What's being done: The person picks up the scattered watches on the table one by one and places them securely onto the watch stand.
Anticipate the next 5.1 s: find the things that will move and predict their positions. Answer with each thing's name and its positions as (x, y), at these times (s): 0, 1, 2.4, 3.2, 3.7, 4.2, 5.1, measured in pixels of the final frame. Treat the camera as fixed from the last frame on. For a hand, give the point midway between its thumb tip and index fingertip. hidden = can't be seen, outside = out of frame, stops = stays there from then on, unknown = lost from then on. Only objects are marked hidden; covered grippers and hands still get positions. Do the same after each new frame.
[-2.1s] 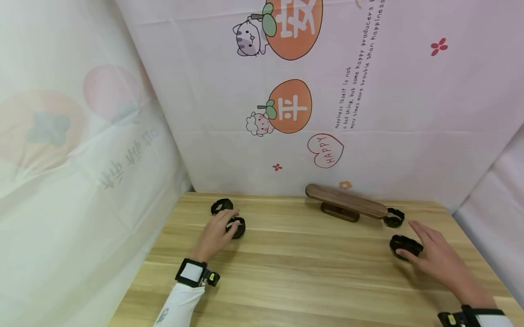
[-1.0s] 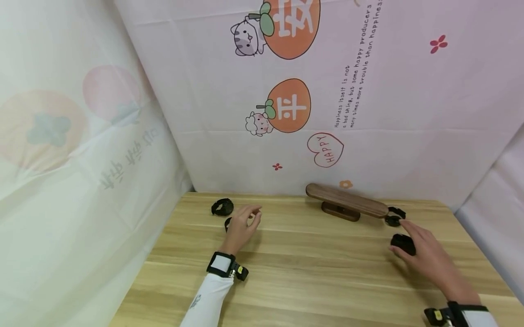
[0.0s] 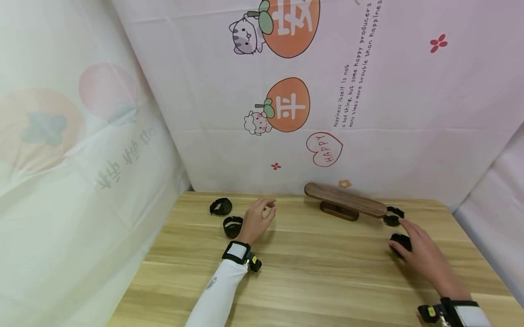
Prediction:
left hand: (281, 205) (294, 201) (315, 194) (315, 189) (317, 190) (317, 192) (314, 197)
right hand: (400, 230) (395, 223) (396, 220) (389, 216) (387, 214) (387, 211) (382, 211)

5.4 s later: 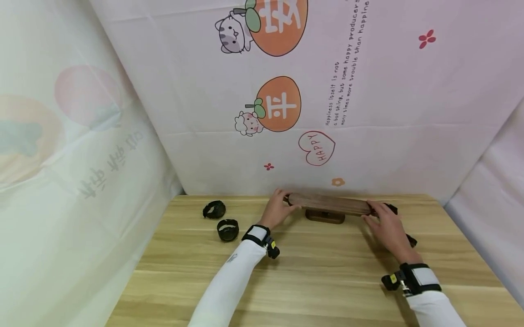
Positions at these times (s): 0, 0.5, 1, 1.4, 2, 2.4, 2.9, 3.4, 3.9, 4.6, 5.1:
wooden watch stand: (328, 205) (322, 207) (315, 210) (309, 213) (303, 215) stops
left hand: (302, 199) (295, 203) (289, 206) (283, 210) (276, 212) (273, 214) (272, 213) (269, 210) (270, 220) (282, 244) (284, 251)
right hand: (371, 209) (363, 210) (356, 212) (351, 213) (344, 215) (341, 215) (340, 215) (345, 216) (357, 225) (385, 235) (399, 238)

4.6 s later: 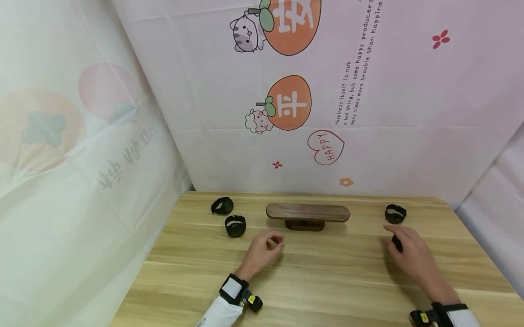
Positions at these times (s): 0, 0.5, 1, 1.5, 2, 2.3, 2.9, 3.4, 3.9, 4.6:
chunky black sports watch: (399, 243) (399, 243) (406, 245) (402, 246) (394, 246) (387, 245) (377, 245) (368, 245) (361, 244) (348, 246)
left hand: (289, 241) (291, 248) (288, 248) (287, 247) (287, 248) (287, 248) (288, 249) (290, 249) (298, 250) (305, 249)
right hand: (393, 235) (407, 239) (411, 245) (410, 245) (400, 244) (393, 244) (382, 243) (372, 243) (364, 243) (350, 244)

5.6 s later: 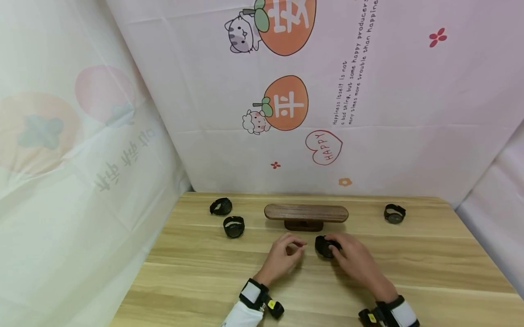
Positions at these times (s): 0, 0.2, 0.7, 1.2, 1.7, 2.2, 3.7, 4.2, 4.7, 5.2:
chunky black sports watch: (327, 247) (327, 247) (323, 249) (319, 250) (318, 249) (318, 250) (314, 238) stops
right hand: (333, 242) (332, 242) (328, 240) (326, 240) stops

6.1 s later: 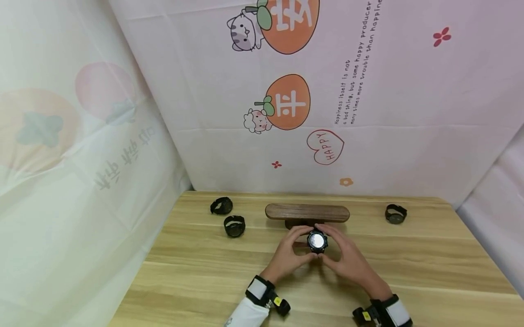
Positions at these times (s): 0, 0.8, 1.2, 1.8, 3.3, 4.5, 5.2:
chunky black sports watch: (317, 242) (319, 243) (319, 243) (321, 242) (332, 242) (357, 235) (359, 228)
left hand: (320, 242) (320, 244) (320, 243) (313, 235) (279, 211) stops
right hand: (323, 241) (323, 244) (322, 244) (324, 242) (336, 242) (361, 236) (363, 229)

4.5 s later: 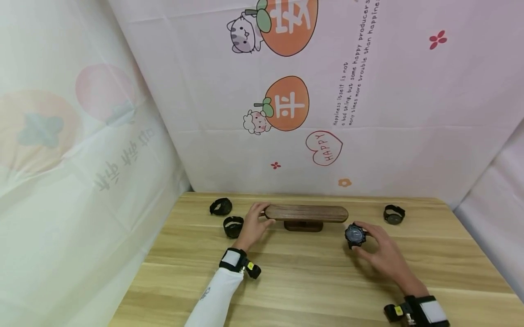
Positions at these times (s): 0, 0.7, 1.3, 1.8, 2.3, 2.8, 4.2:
chunky black sports watch: (355, 235) (358, 228) (355, 222) (352, 219) (348, 216) (342, 215) (337, 214)
right hand: (359, 236) (362, 229) (359, 223) (357, 219) (352, 217) (347, 215) (341, 213)

